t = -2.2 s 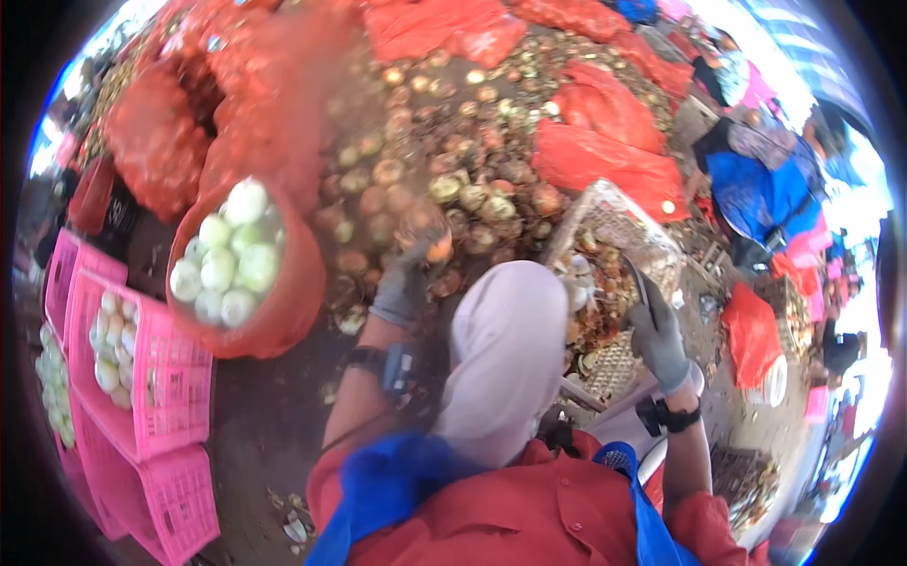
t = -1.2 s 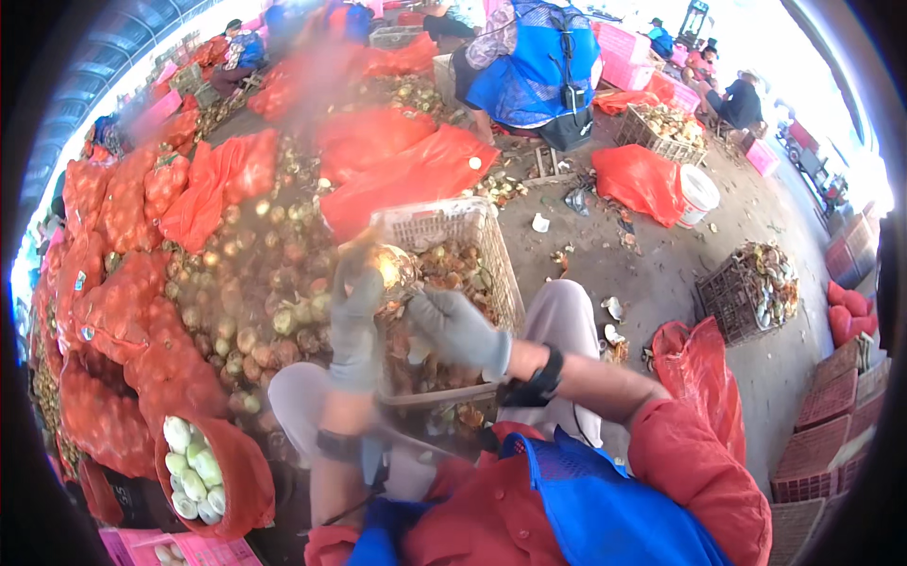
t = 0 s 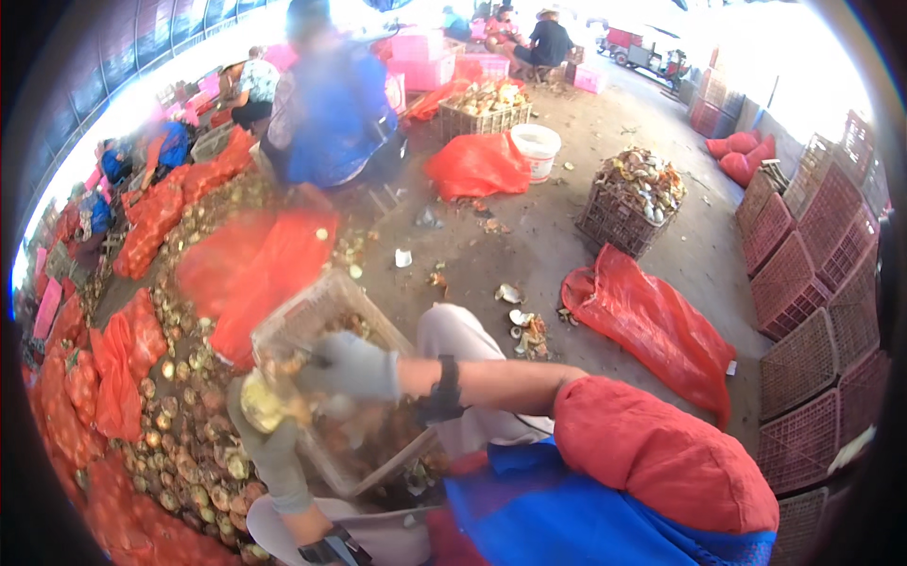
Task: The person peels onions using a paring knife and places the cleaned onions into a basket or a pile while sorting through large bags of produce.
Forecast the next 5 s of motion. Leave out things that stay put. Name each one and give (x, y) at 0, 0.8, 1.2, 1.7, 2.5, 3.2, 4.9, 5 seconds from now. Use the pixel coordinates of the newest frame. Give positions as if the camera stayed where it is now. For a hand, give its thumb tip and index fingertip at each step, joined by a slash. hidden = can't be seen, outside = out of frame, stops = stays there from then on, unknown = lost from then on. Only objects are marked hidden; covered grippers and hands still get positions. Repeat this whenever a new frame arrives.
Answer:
paring knife: (303, 352) (307, 403) (330, 381) (342, 338) (278, 316) (312, 317) (296, 383) (303, 357)
onion: (269, 398) (281, 399) (304, 406) (302, 414) (271, 399) (255, 409) (296, 410) (306, 410)
left hand: (286, 409)/(241, 376) (291, 417)/(278, 379) (314, 422)/(296, 383) (315, 434)/(288, 391) (257, 423)/(257, 370) (269, 427)/(243, 387) (319, 421)/(282, 388) (319, 423)/(287, 378)
right hand: (304, 373)/(309, 366) (336, 389)/(328, 380) (344, 374)/(332, 364) (363, 340)/(358, 334) (285, 372)/(286, 356) (309, 347)/(302, 315) (321, 397)/(288, 376) (331, 387)/(303, 368)

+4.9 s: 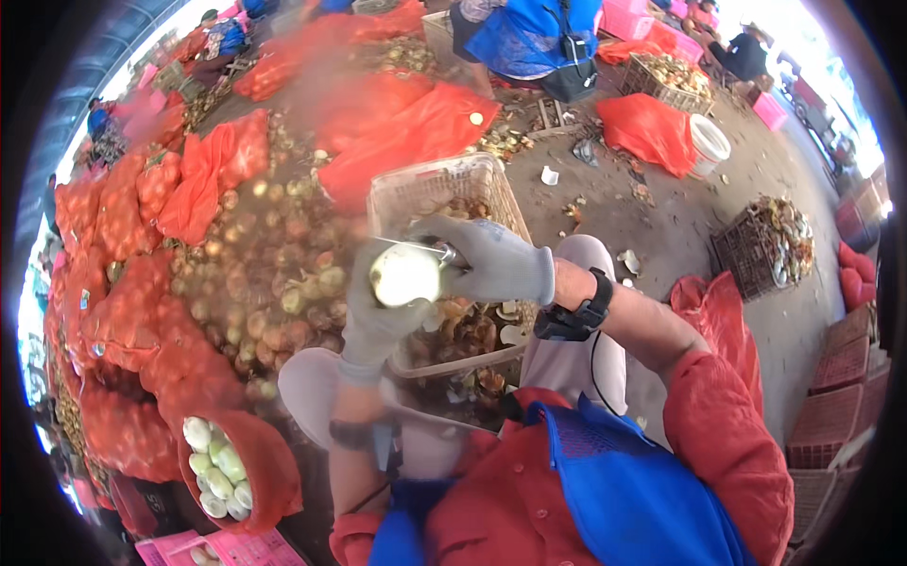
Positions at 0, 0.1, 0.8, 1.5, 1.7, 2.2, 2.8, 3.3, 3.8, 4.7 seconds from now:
paring knife: (422, 248) (442, 224) (435, 234) (442, 204) (459, 198) (481, 160) (407, 267) (446, 229) (470, 210) (429, 177)
onion: (405, 276) (418, 280) (417, 269) (409, 265) (415, 239) (387, 271) (398, 275) (359, 263) (209, 381) (217, 440)
left hand: (424, 298)/(402, 247) (428, 299)/(412, 239) (428, 291)/(409, 232) (406, 293)/(404, 232) (421, 262)/(387, 217) (353, 312)/(389, 238) (427, 293)/(387, 234) (348, 290)/(368, 229) (238, 361)/(210, 357) (310, 426)/(315, 416)
right hand: (443, 274)/(416, 238) (458, 267)/(435, 236) (455, 274)/(428, 230) (444, 246)/(429, 212) (459, 225)/(452, 192) (469, 218)/(454, 200) (447, 287)/(420, 233) (466, 239)/(457, 201) (478, 236)/(461, 194) (441, 199)/(435, 171)

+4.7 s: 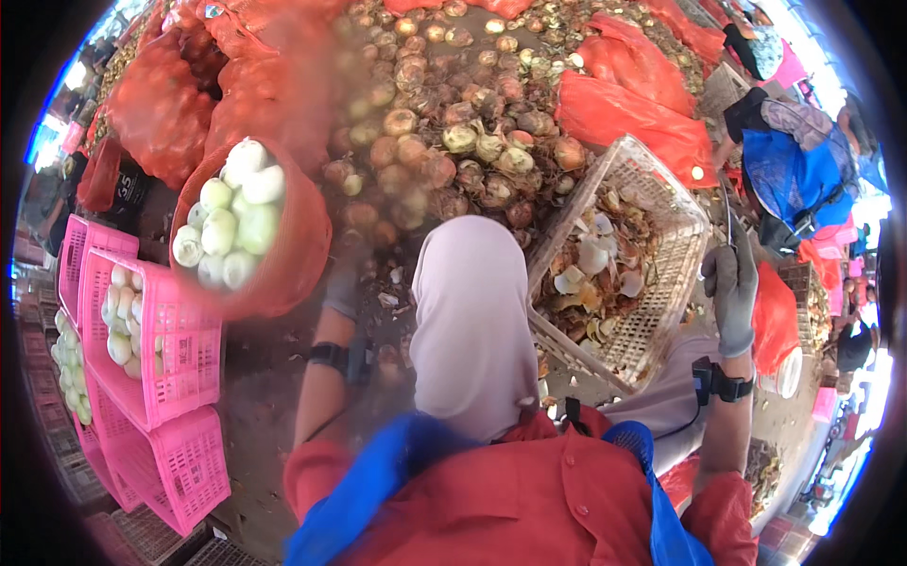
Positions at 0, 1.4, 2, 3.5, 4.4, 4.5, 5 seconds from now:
paring knife: (728, 219) (759, 189) (712, 212) (735, 180) (749, 201) (738, 204) (669, 223)
onion: hidden (708, 185) (684, 177) (677, 175) (655, 172) (677, 176) (664, 195)
left hand: (355, 246)/(367, 242) (705, 131)/(714, 168) (690, 187)/(686, 144) (671, 178)/(677, 150) (658, 169)/(656, 156) (672, 175)/(669, 162) (665, 227)/(669, 180)
right hand: (727, 246)/(729, 217) (753, 212)/(759, 166) (714, 245)/(704, 238) (737, 209)/(715, 204) (732, 208)/(715, 217) (686, 220)/(673, 223) (689, 253)/(691, 235)

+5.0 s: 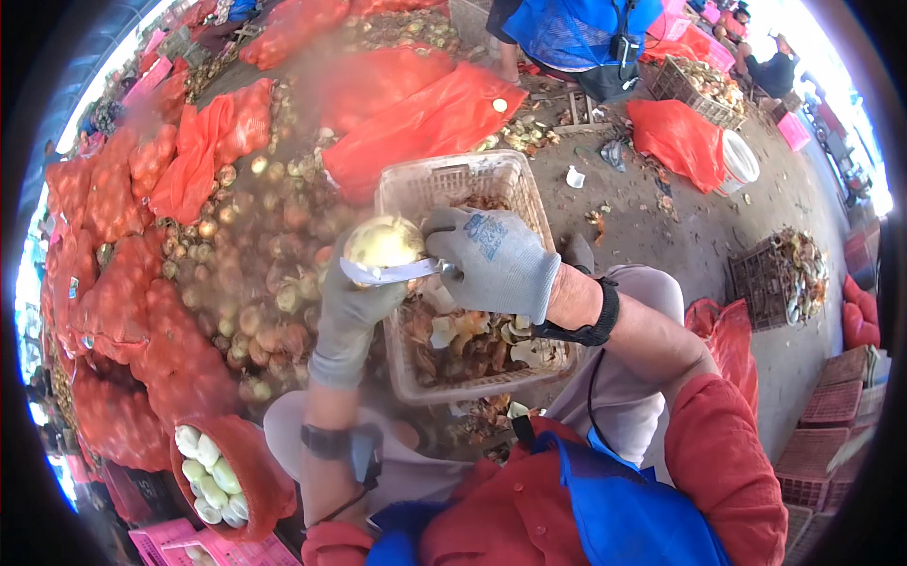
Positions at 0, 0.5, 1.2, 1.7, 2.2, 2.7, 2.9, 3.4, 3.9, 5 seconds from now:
paring knife: (404, 272) (445, 214) (420, 285) (440, 244) (400, 280) (451, 194) (446, 184) (470, 166) (424, 222) (378, 210)
onion: (384, 250) (388, 288) (370, 275) (367, 259) (390, 291) (368, 287) (377, 238) (365, 244) (382, 259) (366, 249)
left hand: (406, 277)/(382, 227) (413, 306)/(380, 238) (375, 305)/(368, 241) (322, 289)/(359, 234) (401, 321)/(386, 241) (301, 286)/(369, 250) (342, 260)/(361, 224) (319, 269)/(353, 220) (392, 289)/(352, 218) (343, 277)/(357, 223)
right hand: (452, 268)/(439, 251) (472, 230)/(461, 218) (438, 323)/(446, 330) (432, 293)/(428, 302) (448, 289)/(416, 245) (441, 243)/(416, 234) (447, 229)/(425, 201) (447, 198)/(440, 180) (443, 261)/(415, 229) (414, 265)/(406, 199)

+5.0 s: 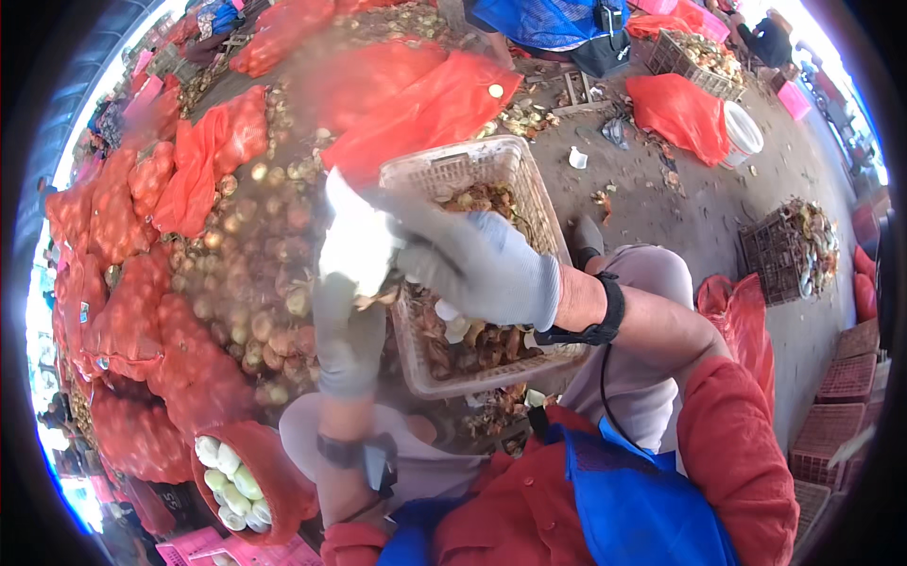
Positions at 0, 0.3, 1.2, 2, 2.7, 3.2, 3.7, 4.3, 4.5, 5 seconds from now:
paring knife: (366, 209) (405, 212) (422, 180) (383, 230) (354, 239) (338, 244) (403, 172) (360, 218) (356, 254) (445, 160)
onion: (360, 249) (361, 251) (361, 261) (363, 244) (380, 276) (362, 269) (361, 258) (348, 259) (353, 262) (347, 254)
left hand: (338, 280)/(350, 224) (352, 294)/(339, 224) (335, 289)/(343, 241) (332, 283)/(336, 222) (368, 307)/(366, 236) (331, 270)/(356, 231) (323, 282)/(357, 231) (307, 286)/(334, 227) (333, 273)/(346, 229) (333, 277)/(335, 227)
right hand: (407, 262)/(394, 195) (417, 269)/(398, 219) (426, 220)/(429, 171) (415, 257)/(372, 217) (410, 192)/(399, 190) (379, 292)/(371, 226) (415, 218)/(421, 187) (398, 245)/(361, 254) (394, 256)/(383, 285) (422, 194)/(431, 125)

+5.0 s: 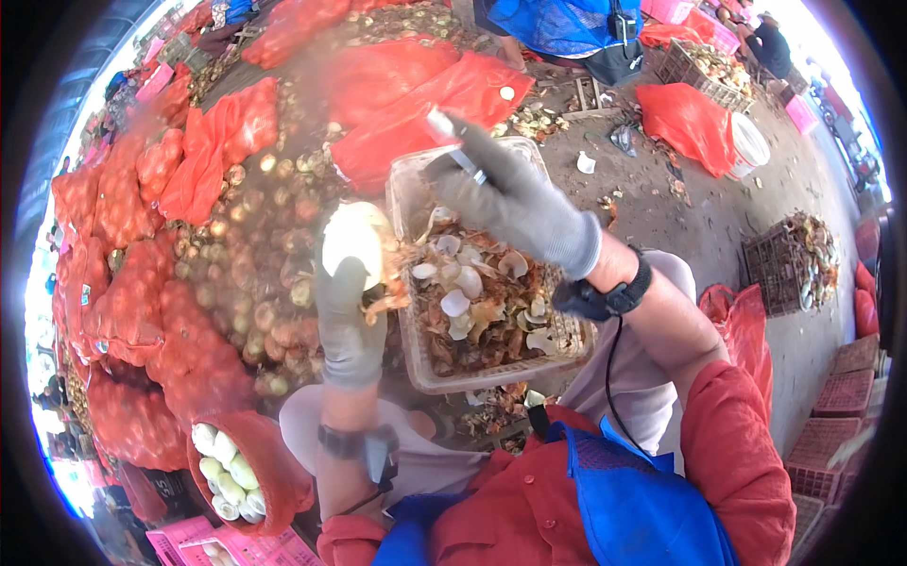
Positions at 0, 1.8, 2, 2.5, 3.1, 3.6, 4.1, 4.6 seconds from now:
paring knife: (461, 156) (422, 222) (462, 219) (401, 246) (383, 243) (491, 175) (411, 184) (411, 184)
onion: (359, 245) (395, 274) (378, 250) (392, 266) (373, 248) (289, 249) (222, 493) hidden
left hand: (344, 266)/(347, 218) (402, 301)/(398, 231) (368, 262)/(382, 214) (390, 295)/(395, 216) (319, 268)/(367, 212) (250, 301)/(275, 225) (234, 484)/(207, 485) (230, 339)/(214, 316)
right hand: (438, 187)/(447, 122) (468, 249)/(433, 223) (460, 233)/(425, 216) (440, 265)/(405, 215) (419, 267)/(399, 194) (491, 191)/(480, 166) (429, 204)/(415, 181) (408, 206)/(412, 171)

